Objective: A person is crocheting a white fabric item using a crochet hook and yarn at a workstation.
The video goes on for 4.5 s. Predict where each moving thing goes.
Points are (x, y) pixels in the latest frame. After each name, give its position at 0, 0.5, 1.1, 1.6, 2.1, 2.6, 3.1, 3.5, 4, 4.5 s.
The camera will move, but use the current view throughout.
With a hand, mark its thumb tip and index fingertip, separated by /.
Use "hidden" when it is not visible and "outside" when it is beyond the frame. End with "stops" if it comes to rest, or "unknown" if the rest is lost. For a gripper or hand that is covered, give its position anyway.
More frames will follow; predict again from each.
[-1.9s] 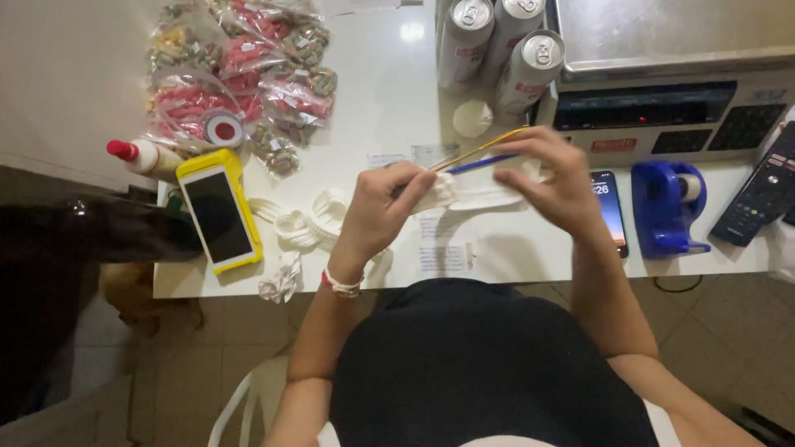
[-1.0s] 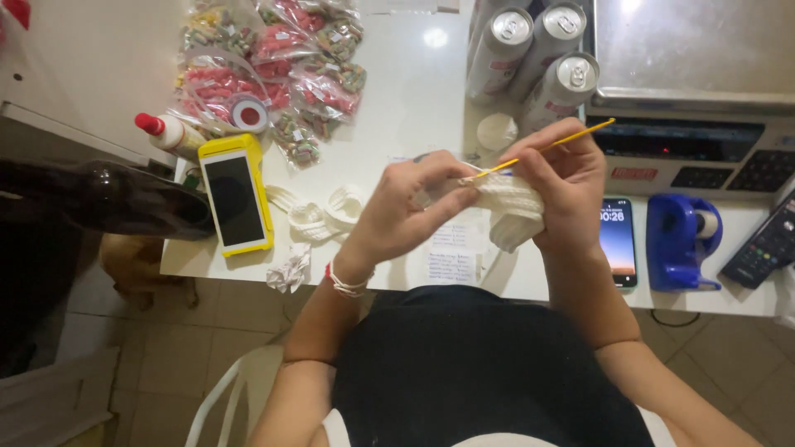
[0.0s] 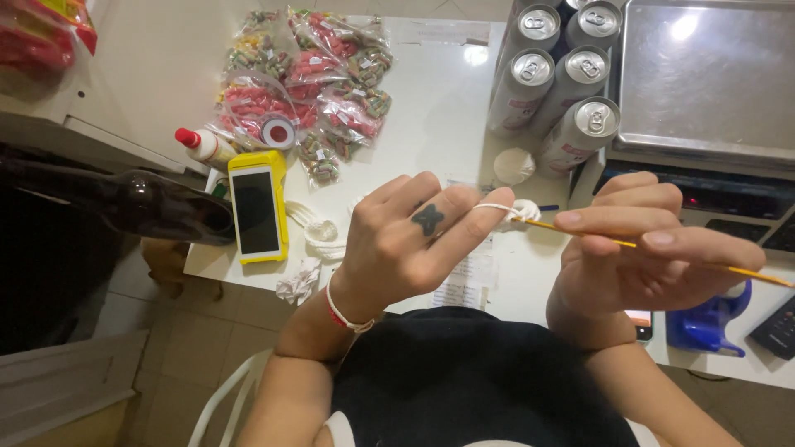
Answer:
yellow crochet hook: (652, 248) (638, 299) (625, 298) (563, 270) (633, 220) (590, 201) (554, 275) (606, 222) (610, 208) (539, 209)
white crocheted fabric strip: (519, 212) (533, 231) (529, 247) (528, 248) (535, 251) (525, 260) (529, 239) (532, 262) (500, 288) (514, 262)
left hand: (497, 199)/(505, 191) (503, 212)/(514, 199) (518, 208)/(512, 216) (521, 230)/(520, 217) (516, 251)/(522, 228) (508, 250)/(516, 233) (511, 227)/(501, 225) (513, 256)/(521, 230) (504, 272)/(507, 277) (503, 253)/(507, 239)
right hand: (600, 237)/(664, 247) (592, 284)/(652, 298) (600, 275)/(655, 308) (539, 256)/(559, 284) (617, 227)/(630, 216) (590, 195)/(597, 194) (531, 252)/(560, 281) (595, 225)/(616, 216) (602, 216)/(618, 205) (543, 202)/(553, 207)

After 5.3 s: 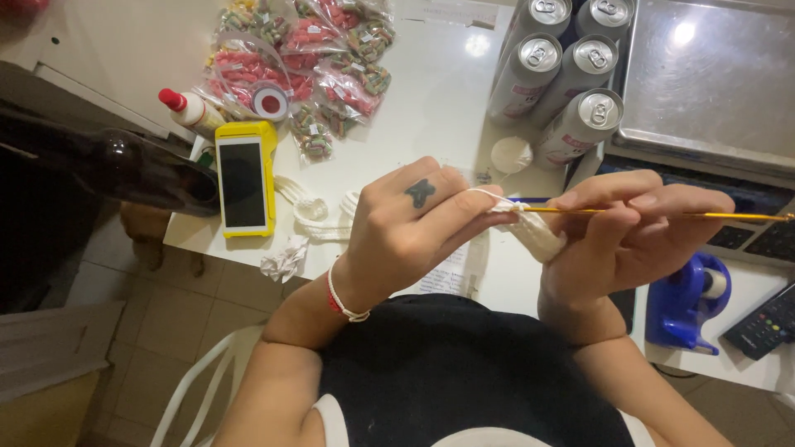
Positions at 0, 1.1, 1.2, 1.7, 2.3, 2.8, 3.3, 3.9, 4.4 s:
yellow crochet hook: (646, 214) (559, 288) (550, 259) (633, 221) (599, 237) (573, 214) (606, 177) (537, 180) (628, 204)
white crocheted fabric strip: (529, 228) (527, 213) (520, 211) (516, 246) (523, 223) (518, 234) (508, 253) (502, 239) (524, 229)
left hand: (514, 210)/(496, 194) (517, 212)/(498, 202) (517, 218)/(502, 208) (504, 232)/(516, 206) (509, 204)/(508, 179) (505, 221)/(517, 186) (502, 249)/(499, 251) (499, 234)/(499, 221) (512, 212)/(490, 194)
right hand: (629, 203)/(651, 211) (535, 267)/(576, 286) (534, 245)/(563, 271) (618, 219)/(639, 213) (594, 238)/(622, 245) (557, 226)/(582, 221) (600, 184)/(604, 176) (541, 172)/(550, 176) (608, 203)/(622, 194)

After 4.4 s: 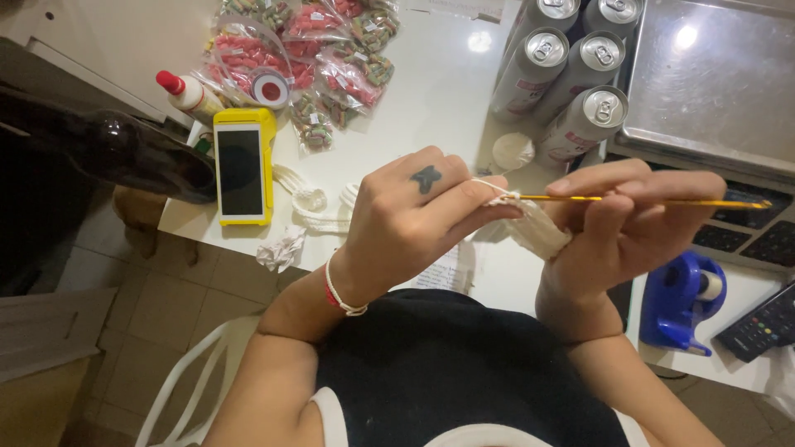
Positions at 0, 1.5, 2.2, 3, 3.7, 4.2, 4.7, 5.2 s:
yellow crochet hook: (640, 201) (611, 189) (552, 241) (598, 153) (555, 149) (573, 157) (663, 222) (661, 270)
white crocheted fabric strip: (532, 223) (513, 229) (524, 207) (496, 247) (506, 205) (526, 213) (541, 197) (542, 202)
left hand: (521, 206)/(498, 187) (496, 232)/(508, 212) (502, 196)/(518, 163) (494, 229)/(497, 237) (486, 228)/(488, 175) (495, 217)/(510, 196) (505, 185)/(528, 176) (496, 179)/(524, 177)
right hand: (621, 199)/(634, 191) (617, 183)/(638, 178) (521, 224)/(541, 246) (597, 153)/(607, 148) (546, 143)/(556, 157) (572, 150)/(577, 160) (653, 217)/(690, 216) (635, 255)/(679, 269)

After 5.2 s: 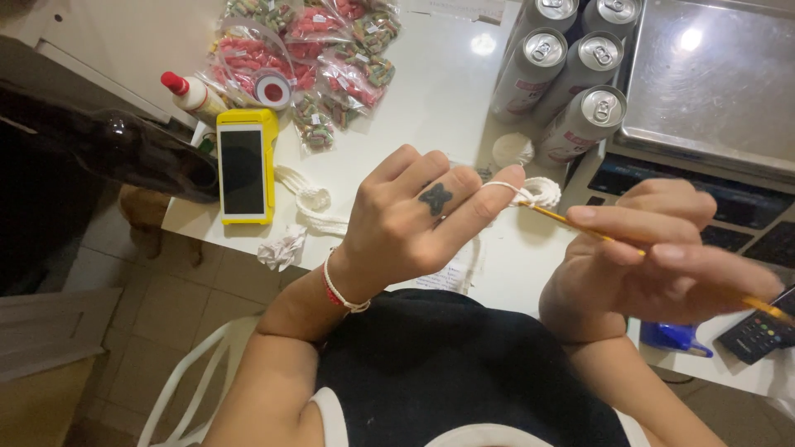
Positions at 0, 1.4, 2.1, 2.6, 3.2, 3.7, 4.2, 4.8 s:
yellow crochet hook: (652, 257) (619, 180) (605, 218) (593, 208) (616, 171) (583, 163) (646, 212) (596, 289)
white crocheted fabric strip: (537, 192) (527, 220) (529, 216) (529, 231) (510, 253) (522, 216) (523, 185) (530, 194)
left hand: (491, 171)/(518, 168) (507, 221)/(517, 198) (514, 188)/(499, 185) (514, 226)/(525, 184) (503, 242)/(508, 242) (508, 201)/(510, 183) (510, 179)/(510, 164) (500, 177)/(503, 165)
right hand: (626, 241)/(670, 257) (629, 171)/(644, 169) (614, 219)/(642, 226) (594, 217)/(626, 207) (624, 167)/(627, 165) (594, 154)/(597, 157) (642, 210)/(672, 212) (587, 281)/(623, 299)

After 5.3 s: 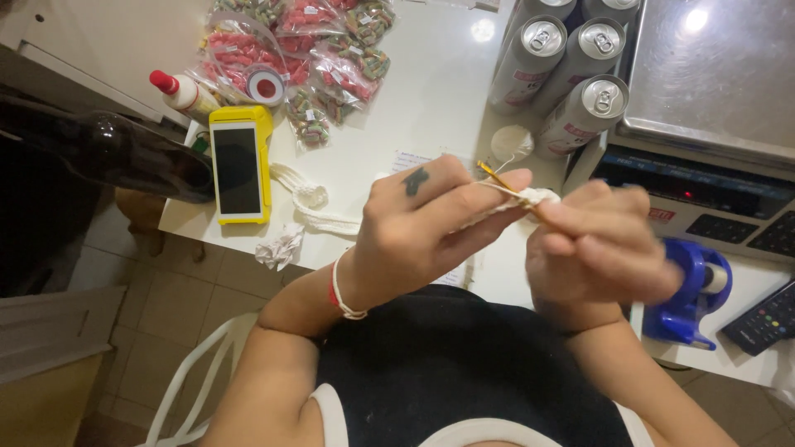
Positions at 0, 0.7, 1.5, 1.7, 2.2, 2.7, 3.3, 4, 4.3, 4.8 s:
yellow crochet hook: (565, 230) (600, 164) (585, 211) (622, 188) (590, 167) (566, 162) (642, 214) (598, 266) (590, 232) (630, 176)
white crocheted fabric strip: (532, 201) (524, 228) (527, 226) (519, 239) (491, 260) (515, 215) (534, 212) (535, 214) (539, 222) (521, 222)
left hand: (518, 201)/(519, 181) (508, 223)/(519, 202) (507, 217)/(522, 180) (500, 231)/(509, 215) (492, 246)/(496, 246) (498, 217)/(496, 191) (516, 192)/(488, 176) (513, 190)/(489, 176) (517, 219)/(527, 175) (499, 218)/(511, 198)
right hand: (553, 234)/(586, 246) (613, 148)/(615, 153) (585, 223)/(611, 215) (622, 185)/(637, 179) (604, 155)/(604, 153) (573, 156)/(576, 157) (636, 211)/(647, 211) (585, 278)/(622, 278) (583, 235)/(620, 226) (638, 170)/(641, 170)

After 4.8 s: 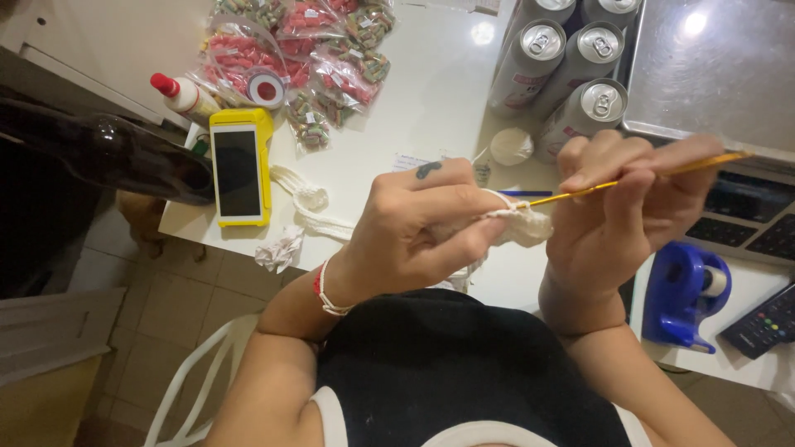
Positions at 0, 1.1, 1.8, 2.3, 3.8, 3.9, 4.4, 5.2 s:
yellow crochet hook: (631, 180) (621, 187) (555, 155) (629, 189) (623, 180) (604, 170) (592, 214) (606, 164)
white crocheted fabric strip: (522, 226) (525, 240) (512, 218) (527, 210) (512, 215) (511, 217) (520, 198) (507, 227)
left hand: (500, 222)/(512, 202) (504, 231)/(517, 217) (497, 215)/(498, 207) (511, 195)/(488, 172) (488, 215)/(499, 192) (489, 216)/(499, 199) (501, 191)/(506, 163) (494, 216)/(495, 211)
right hand: (638, 175)/(641, 174) (622, 187)/(631, 179) (571, 142)/(569, 154) (640, 184)/(644, 188) (625, 176)/(639, 174) (613, 164)/(616, 165) (600, 223)/(624, 219) (610, 162)/(613, 160)

